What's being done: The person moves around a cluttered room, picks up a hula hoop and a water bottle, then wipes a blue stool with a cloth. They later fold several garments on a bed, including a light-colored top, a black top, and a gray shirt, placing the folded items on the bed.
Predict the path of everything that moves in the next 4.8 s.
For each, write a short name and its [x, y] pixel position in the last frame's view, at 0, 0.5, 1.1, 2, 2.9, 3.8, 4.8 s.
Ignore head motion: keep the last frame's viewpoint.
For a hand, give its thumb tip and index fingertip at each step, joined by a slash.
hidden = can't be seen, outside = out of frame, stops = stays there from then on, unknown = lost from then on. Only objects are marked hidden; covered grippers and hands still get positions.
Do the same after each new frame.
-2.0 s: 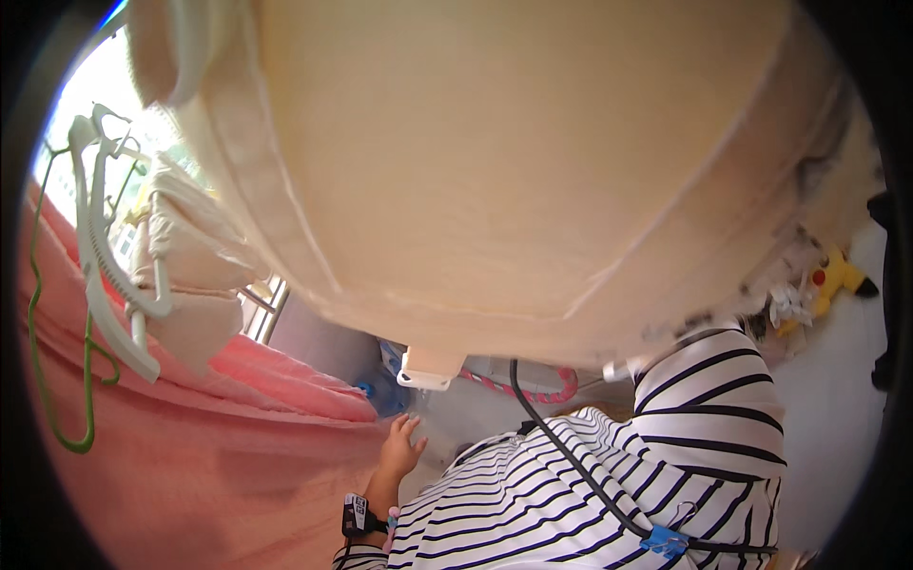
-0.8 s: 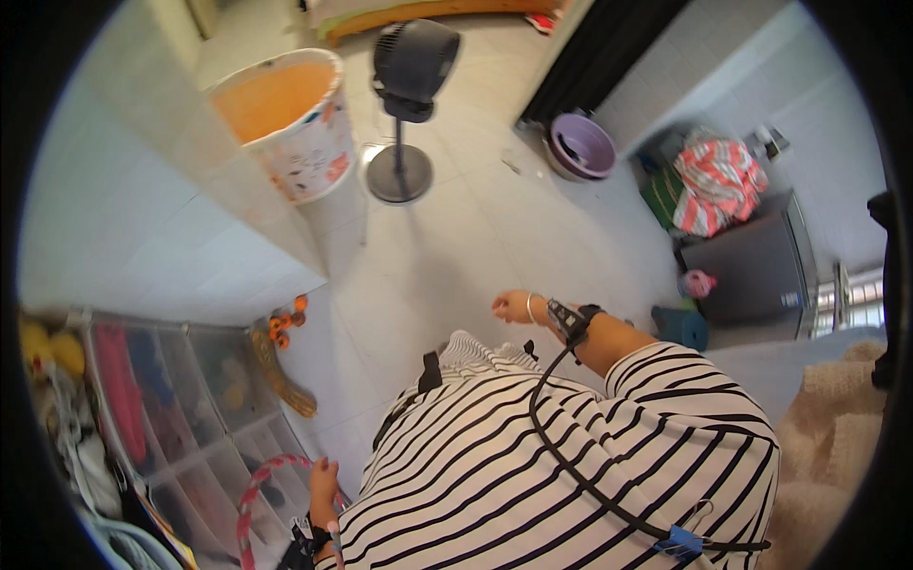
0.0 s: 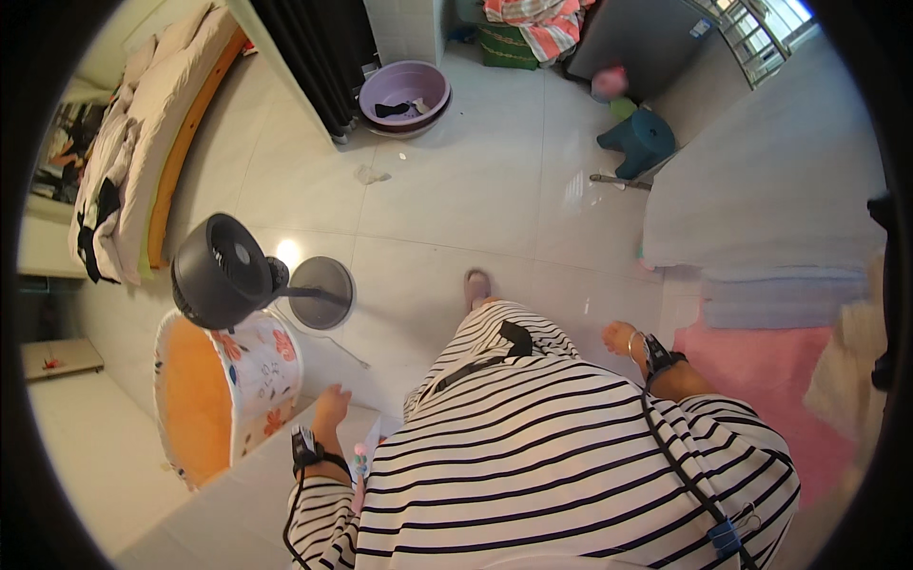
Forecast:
blue plastic stool: [641, 141] [641, 141] [641, 141] [641, 141] [641, 141] [635, 150] [577, 114]
light gray sock: [371, 175] [371, 175] [371, 175] [382, 91] hidden hidden hidden
left hand: [352, 394]/[341, 386] [372, 219]/[364, 217] [376, 176]/[370, 179] [389, 109]/[381, 103] [506, 54]/[506, 49] [609, 122]/[602, 127] [592, 79]/[594, 78]
right hand: [606, 349]/[603, 347] [575, 200]/[573, 207] [529, 244]/[533, 251] [505, 227]/[507, 237] [614, 152]/[611, 157] [635, 142]/[640, 150] [605, 112]/[601, 116]

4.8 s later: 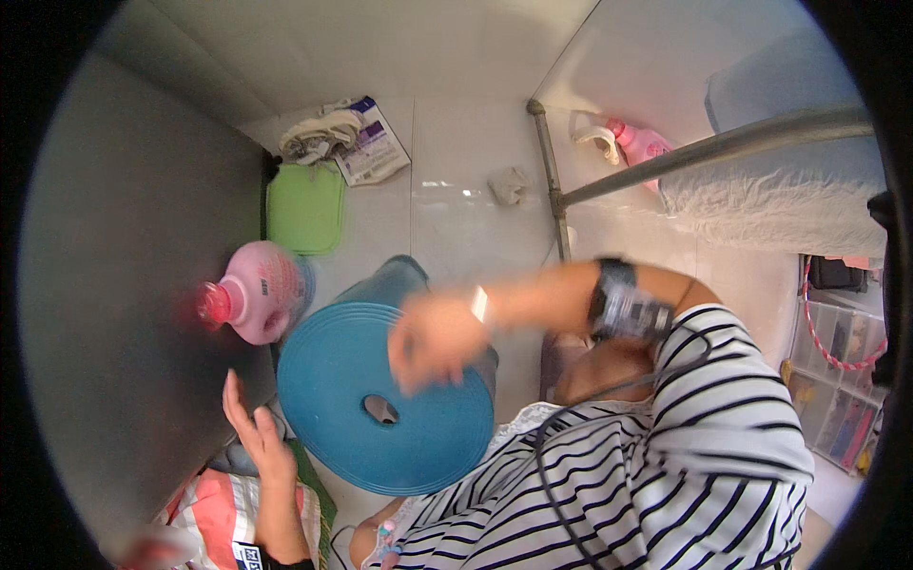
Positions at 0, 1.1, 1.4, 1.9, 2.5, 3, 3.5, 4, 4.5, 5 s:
light gray sock: [508, 185] [380, 155] [355, 151] [412, 259] [471, 210] [646, 398] [428, 291] [440, 305] [436, 300] [435, 298]
small gray and white sneaker: [321, 135] [311, 139] [341, 129] [362, 221] [421, 155] [409, 181] [445, 200] stops
white insole: [547, 280] [547, 280] [547, 280] [547, 280] [547, 280] [547, 280] [547, 280] [553, 261] [499, 242] [477, 232]
left hand: [272, 408]/[251, 377] [403, 397]/[397, 349] [400, 394]/[395, 341] [419, 366]/[378, 297] [432, 217]/[417, 189] [672, 336]/[629, 309] [402, 333]/[397, 300] [396, 339]/[392, 305] [402, 337]/[397, 306] [407, 337]/[400, 304]
right hand: [412, 360]/[418, 354] [343, 145]/[349, 114] [366, 153]/[377, 136] [419, 264]/[403, 247] [455, 191]/[444, 203] [412, 170]/[413, 133] [447, 165]/[430, 147] [543, 292]/[529, 270] [492, 229]/[487, 216] [460, 208]/[466, 189]

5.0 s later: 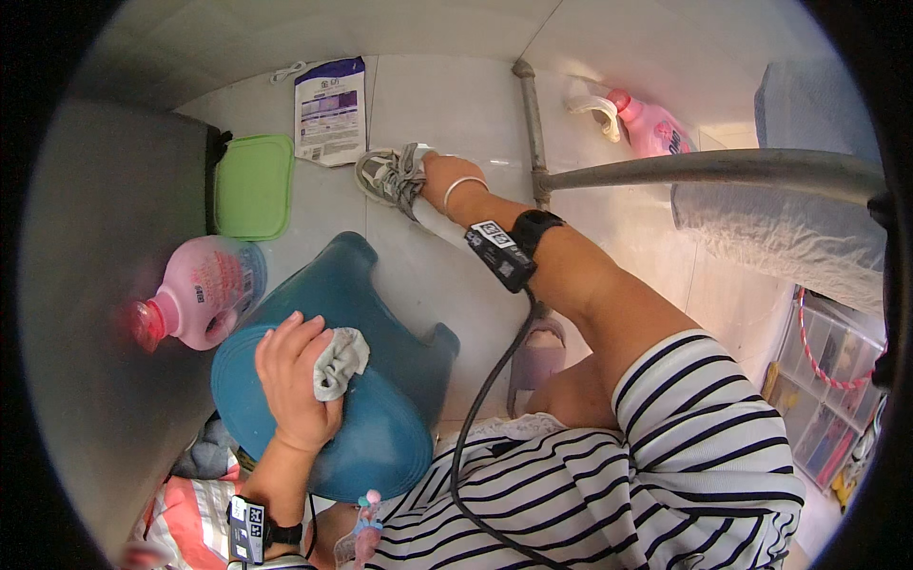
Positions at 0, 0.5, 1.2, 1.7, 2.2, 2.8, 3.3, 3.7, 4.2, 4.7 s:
light gray sock: [340, 362] [346, 362] [343, 371] [345, 369] [355, 348] [331, 366] hidden hidden hidden hidden
small gray and white sneaker: [395, 180] [395, 180] [395, 180] [395, 180] [393, 183] [417, 218] hidden hidden hidden hidden
white insole: [439, 222] [425, 206] [427, 196] [427, 196] [406, 199] hidden hidden hidden hidden hidden
white sock: [596, 110] [596, 110] [596, 110] [608, 164] [564, 203] [424, 327] hidden hidden hidden hidden
left hand: [336, 371]/[326, 334] [343, 371]/[334, 335] [340, 378]/[330, 342] [345, 377]/[333, 340] [352, 366]/[342, 323] [329, 392]/[320, 353] unknown
right hand: [422, 192]/[431, 169] [459, 244]/[444, 226] [572, 235]/[574, 228] [607, 174]/[615, 177] [442, 216]/[421, 202] [453, 286]/[441, 228] unknown

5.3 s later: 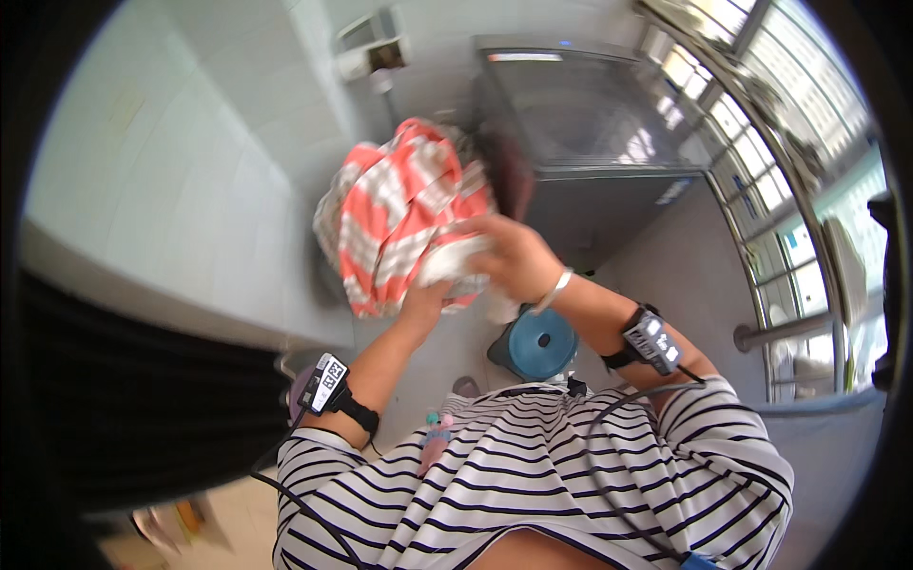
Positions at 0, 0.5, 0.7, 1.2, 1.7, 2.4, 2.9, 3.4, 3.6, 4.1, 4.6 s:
light gray sock: hidden [347, 399] [347, 399] [347, 399] [347, 399] [359, 401] [316, 411] [243, 500] [223, 530] [171, 508] [170, 541]
light gray sock: [449, 262] [459, 412] [413, 443] [333, 508] [317, 478] [339, 475] [289, 452] [220, 510] [209, 540] [176, 532] [172, 554]
white sock: [499, 304] [498, 429] [441, 445] [353, 504] [323, 418] [313, 404] [313, 404] hidden hidden hidden hidden
left hand: [455, 274]/[449, 255] [480, 417]/[474, 400] [419, 441]/[422, 433] [333, 505]/[339, 499] [312, 481]/[315, 476] [337, 477]/[338, 474] [288, 455]/[292, 450] [217, 518]/[221, 507] [208, 548]/[205, 535] [178, 541]/[175, 538] [179, 567]/[176, 557]
right hand: [471, 273]/[456, 247] [473, 403]/[474, 399] [435, 441]/[432, 428] [361, 498]/[372, 494] [347, 412]/[353, 416] [363, 400]/[363, 394] [310, 407]/[312, 409] [231, 507]/[234, 504] [205, 533]/[213, 536] [165, 506]/[169, 516] [158, 545]/[161, 542]

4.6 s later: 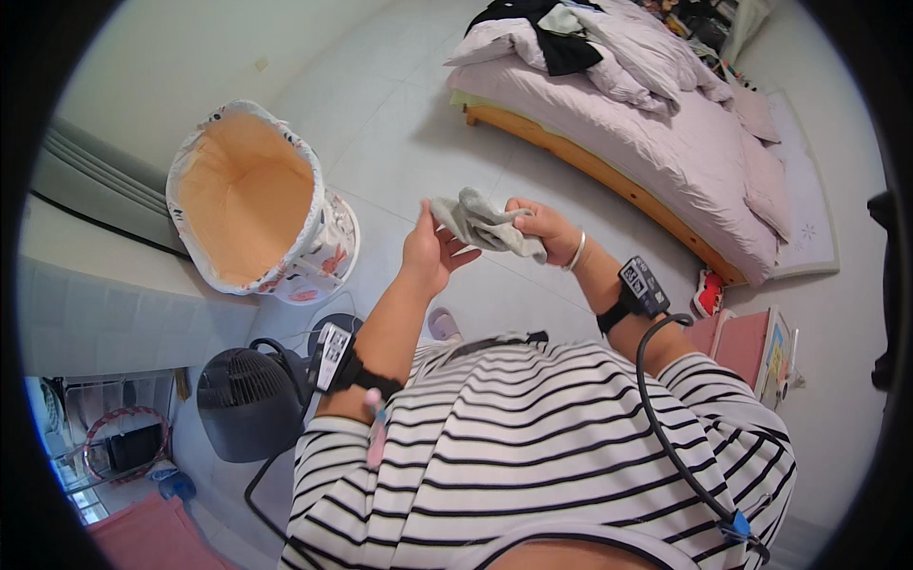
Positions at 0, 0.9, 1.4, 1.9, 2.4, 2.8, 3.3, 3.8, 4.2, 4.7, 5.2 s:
light gray sock: [499, 228] [463, 38] [427, 6] outside outside outside outside outside outside outside outside
light gray sock: [471, 224] [443, 30] outside outside outside outside outside outside outside outside outside
left hand: [429, 202]/[458, 207] [427, 21]/[426, 25] outside outside outside outside outside outside outside outside outside
right hand: [513, 218]/[513, 222] [487, 24]/[476, 25] outside/[434, 1] outside outside outside outside outside outside outside outside

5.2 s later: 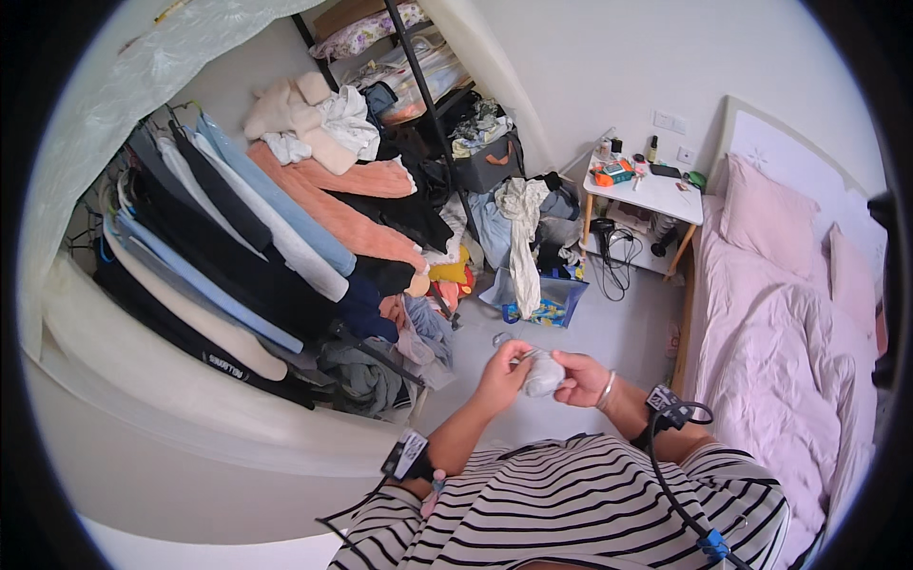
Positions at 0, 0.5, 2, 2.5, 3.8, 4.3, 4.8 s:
light gray sock: [542, 375] [514, 242] hidden hidden hidden hidden hidden
light gray sock: [539, 373] [513, 242] hidden hidden hidden hidden hidden
left hand: [528, 357]/[533, 351] [427, 189]/[432, 178] [540, 105]/[551, 121] [721, 300]/[720, 308] [712, 552]/[710, 545] unknown
right hand: [555, 349]/[548, 366] [526, 235]/[518, 239] [591, 425]/[587, 435] [566, 484]/[560, 486] outside unknown

